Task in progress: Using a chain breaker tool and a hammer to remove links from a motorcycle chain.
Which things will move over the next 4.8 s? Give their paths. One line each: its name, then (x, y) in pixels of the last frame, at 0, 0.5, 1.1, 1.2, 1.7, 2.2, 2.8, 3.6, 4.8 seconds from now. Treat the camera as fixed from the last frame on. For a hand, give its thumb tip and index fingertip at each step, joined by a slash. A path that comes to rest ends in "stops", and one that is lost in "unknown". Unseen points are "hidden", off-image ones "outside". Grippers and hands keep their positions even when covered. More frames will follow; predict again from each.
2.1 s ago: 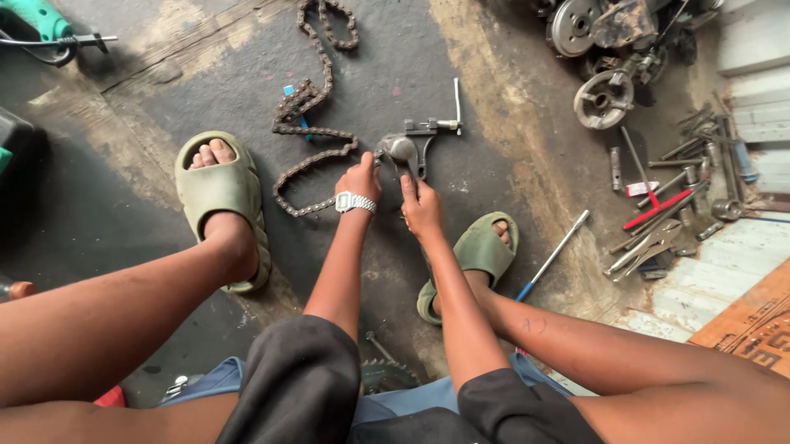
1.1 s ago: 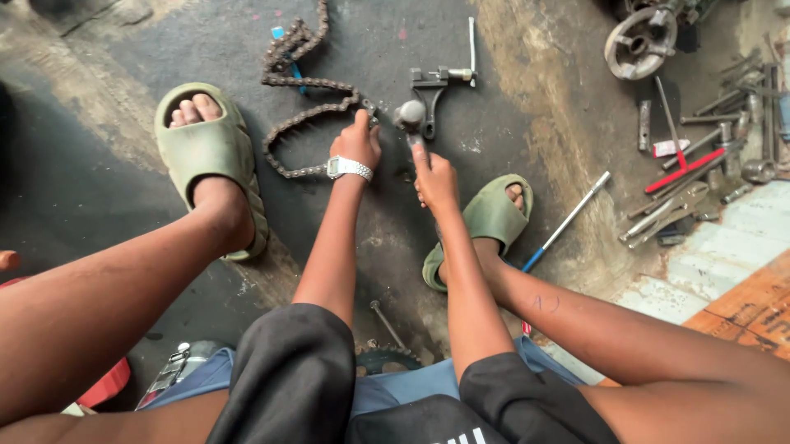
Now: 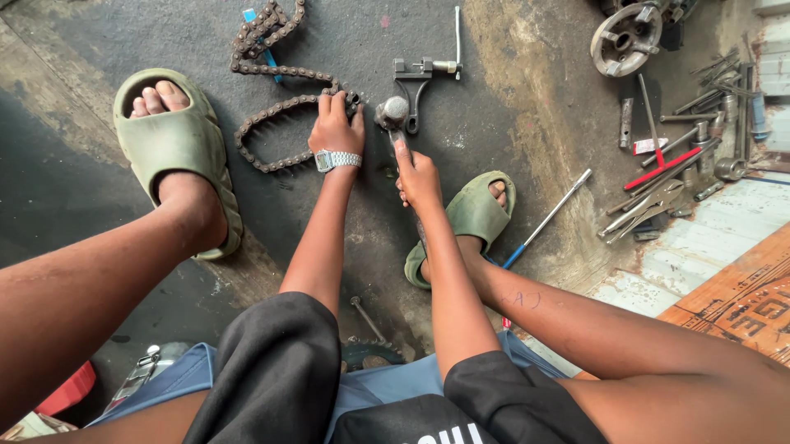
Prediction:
steel hammer: (400, 144) (400, 143) (403, 141) (403, 141) (401, 138) (396, 141) (390, 123) stops
motorcycle chain: (249, 62) (250, 70) (249, 74) (248, 74) (242, 75) (242, 78) (247, 76) (248, 76) (247, 68)
left hand: (360, 109)/(342, 94) (366, 118)/(347, 97) (356, 119)/(344, 117) stops
right hand: (399, 141)/(401, 174) (400, 141)/(402, 173) (403, 138)/(406, 171) (403, 139)/(405, 172) (402, 135)/(401, 168) (386, 149)/(396, 170) (388, 152)/(389, 148) (383, 149)/(386, 143) (385, 154)/(387, 155)

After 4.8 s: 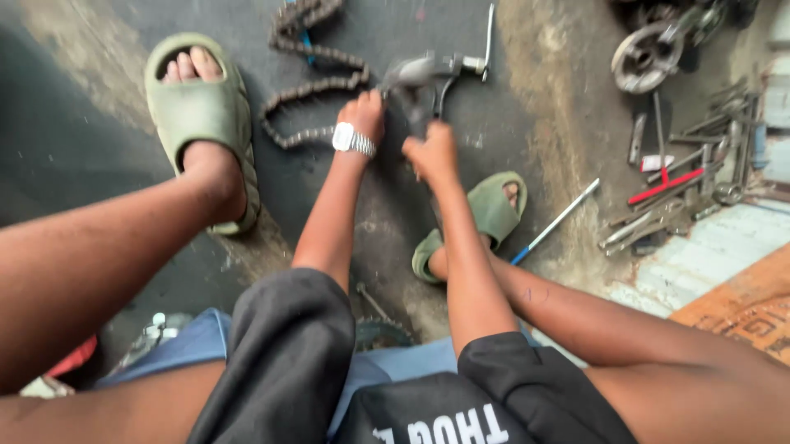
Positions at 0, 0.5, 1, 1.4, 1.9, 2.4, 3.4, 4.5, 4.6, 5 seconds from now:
steel hammer: (421, 113) (421, 120) (430, 122) (436, 115) (417, 109) (419, 101) (422, 122) (434, 142) (436, 141) (443, 141)
motorcycle chain: (286, 43) (285, 49) (282, 51) (280, 40) outside outside outside (414, 69) stops
small metal socket: hidden hidden hidden hidden hidden hidden hidden (384, 103) (386, 107) (392, 123)
left hand: (383, 106)/(377, 102) (385, 108)/(375, 103) (378, 111)/(370, 108) (380, 99)/(365, 103) (489, 12)/(459, 39) outside/(510, 46) (566, 19)/(532, 42) (381, 107)/(388, 95) (379, 122)/(389, 115) (391, 129)/(391, 111)
right hand: (416, 139)/(419, 140) (409, 142)/(415, 141) (415, 143)/(420, 143) (426, 143)/(433, 146) (416, 136)/(421, 133) (418, 133)/(420, 129) (410, 124)/(419, 130) (420, 162)/(424, 163) (421, 162)/(426, 163) (427, 160)/(431, 158)

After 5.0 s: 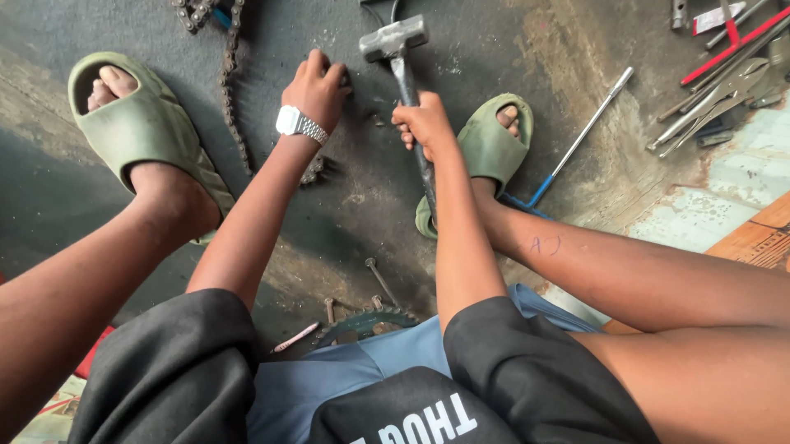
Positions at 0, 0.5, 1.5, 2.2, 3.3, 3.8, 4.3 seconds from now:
steel hammer: (407, 89) (453, 104) (449, 101) (450, 110) (455, 113) (451, 115) (467, 96)
motorcycle chain: (231, 52) (231, 52) (231, 52) (236, 113) (267, 130) (261, 136) (246, 132)
small metal socket: (344, 86) (374, 119) (367, 127) (368, 125) hidden hidden hidden
left hand: (347, 93)/(339, 72) (375, 121)/(374, 109) (365, 134)/(366, 123) (309, 196)/(298, 171) (367, 149)/(354, 145) (366, 143)/(356, 139) (368, 142)/(358, 135)
right hand: (395, 117)/(399, 113) (436, 104)/(444, 104) (430, 105)/(438, 105) (436, 106)/(443, 107) (438, 108)/(448, 108) (437, 106)/(446, 106) (450, 93)/(457, 96)

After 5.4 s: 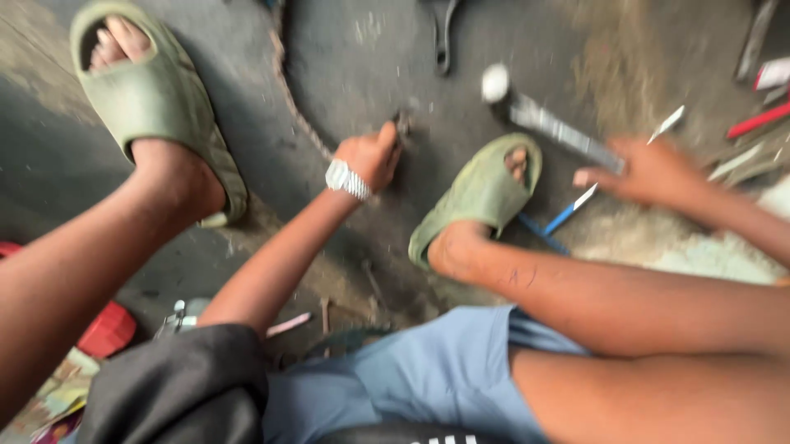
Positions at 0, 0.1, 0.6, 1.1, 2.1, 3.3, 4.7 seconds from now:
steel hammer: (543, 123) (541, 139) (495, 167) (475, 164) (468, 174) (465, 173) (555, 148)
motorcycle chain: (279, 62) (277, 55) (294, 61) (293, 65) (299, 79) (296, 82) (306, 32)
left hand: (399, 148)/(387, 138) (398, 149)/(387, 141) (399, 149)/(390, 145) (398, 151)/(391, 147) (403, 152)/(394, 145) (400, 154)/(389, 149) (439, 129)/(411, 127)
right hand: (579, 186)/(607, 162) (574, 193)/(594, 183) (515, 206)/(526, 198) (498, 196)/(505, 185) (501, 205)/(508, 195) (500, 205)/(510, 194) (521, 203)/(529, 200)

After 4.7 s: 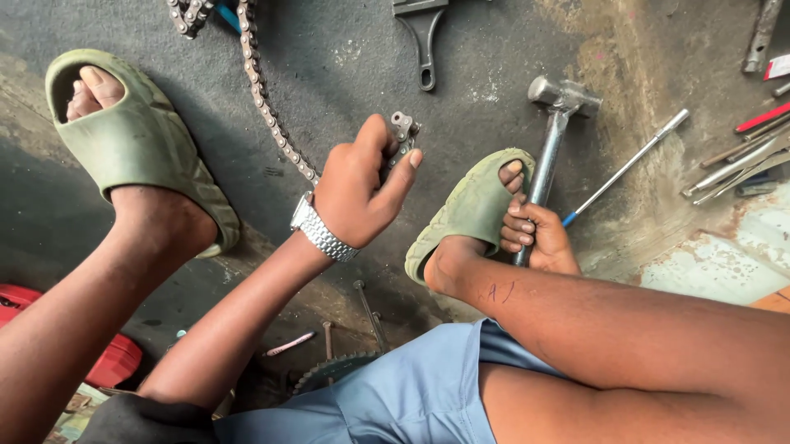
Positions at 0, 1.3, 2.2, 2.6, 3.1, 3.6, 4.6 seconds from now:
steel hammer: (548, 150) (541, 147) (539, 146) (541, 145) (542, 143) (545, 144) (507, 127)
motorcycle chain: (253, 68) (230, 62) (228, 50) (226, 49) (227, 48) (227, 51) (211, 59)
small metal socket: hidden (387, 144) (411, 18) (406, 29) stops
left hand: (416, 156)/(385, 155) (398, 164)/(374, 136) (410, 31)/(396, 1) (405, 42)/(392, 9) (394, 50)/(386, 43) (404, 49)/(396, 35) (400, 62)/(393, 45)
right hand: (513, 209)/(522, 206) (505, 208)/(511, 207) (504, 209)/(509, 207) (505, 209)/(510, 207) (506, 207)/(511, 205) (508, 209)/(512, 207) (495, 189)/(499, 187)

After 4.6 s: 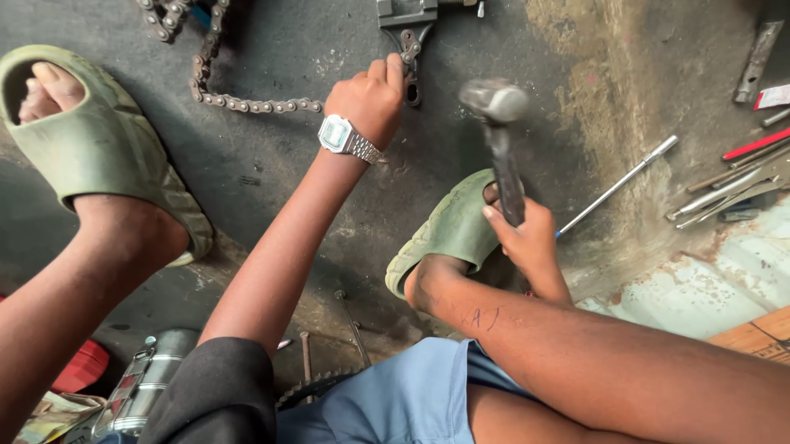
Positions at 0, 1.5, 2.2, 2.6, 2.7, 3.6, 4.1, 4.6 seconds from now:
steel hammer: (501, 150) (523, 131) (486, 106) (500, 130) (474, 118) (527, 154) stops
motorcycle chain: (201, 74) (204, 88) (197, 89) (196, 81) (204, 85) (184, 101) (187, 97) (194, 103)
small metal socket: (403, 53) (403, 53) (403, 53) (403, 53) (403, 53) (403, 53) (339, 60) (330, 88)
left hand: (397, 82)/(390, 65) (404, 85)/(390, 81) (398, 84)/(389, 85) (404, 80)/(390, 80) (405, 82)/(390, 81) (381, 112)/(352, 94) (345, 68)/(339, 46) (362, 129)/(335, 117)
right hand: (486, 212)/(491, 209) (481, 192)/(488, 197) (463, 184)/(472, 192) (464, 183)/(474, 193) (465, 181)/(475, 186) (496, 210)/(504, 216) stops

